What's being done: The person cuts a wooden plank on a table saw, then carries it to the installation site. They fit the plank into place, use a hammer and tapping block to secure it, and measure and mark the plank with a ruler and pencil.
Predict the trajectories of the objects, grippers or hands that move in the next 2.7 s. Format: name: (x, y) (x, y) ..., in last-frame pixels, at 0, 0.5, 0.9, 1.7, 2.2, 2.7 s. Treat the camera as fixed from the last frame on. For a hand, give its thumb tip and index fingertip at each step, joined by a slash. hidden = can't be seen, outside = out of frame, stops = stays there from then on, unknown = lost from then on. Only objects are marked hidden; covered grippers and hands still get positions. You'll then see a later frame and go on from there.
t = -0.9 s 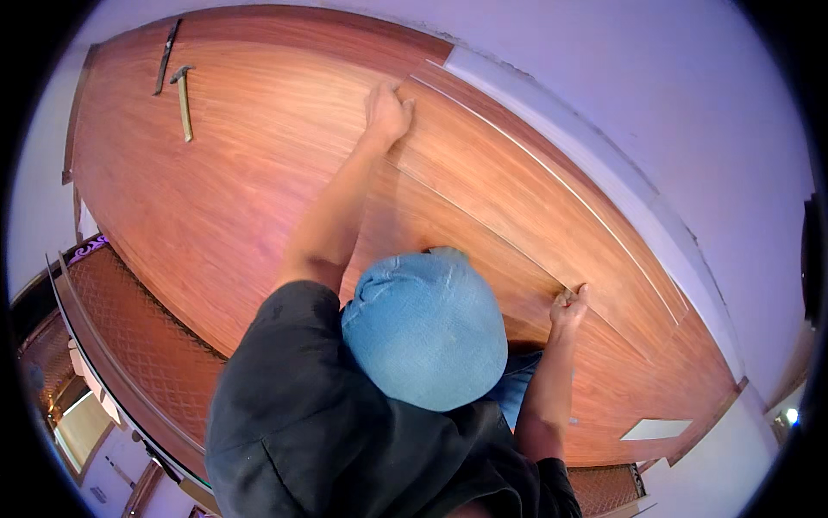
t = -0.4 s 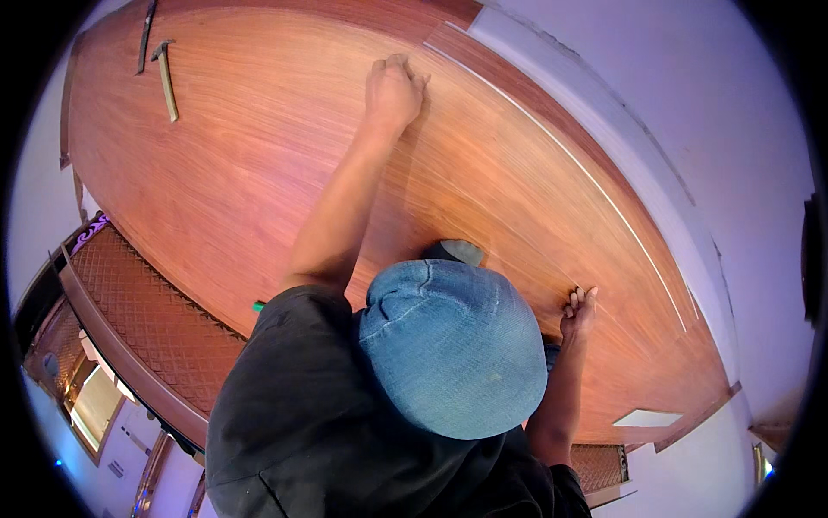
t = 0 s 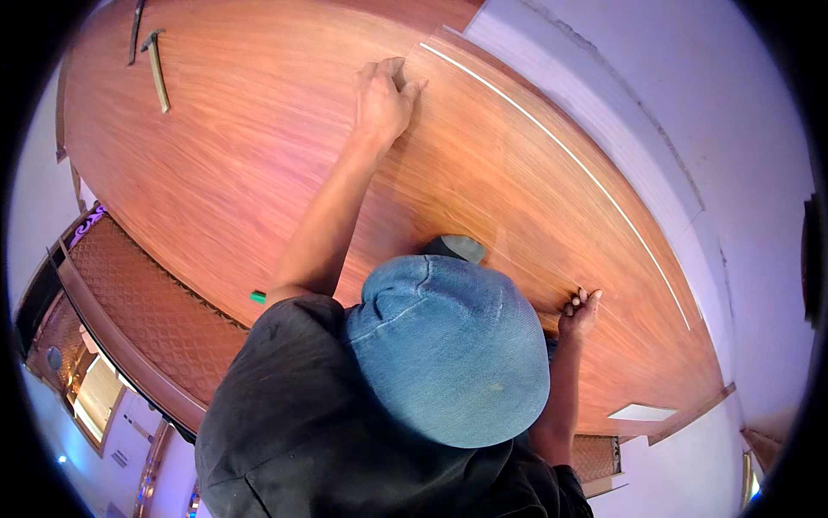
long reddish-brown wooden floor plank: (537, 198) (533, 200) (534, 191) (566, 217) (563, 213) (545, 205)
left hand: (419, 78)/(397, 58) (417, 85)/(393, 66) (346, 78)/(347, 68) (374, 63)/(357, 50) (372, 64)/(356, 51) (347, 77)/(345, 65)
right hand: (603, 291)/(590, 295) (601, 291)/(588, 295) (583, 274)/(572, 280) (587, 276)/(574, 287) (586, 275)/(571, 281) (580, 269)/(568, 278)

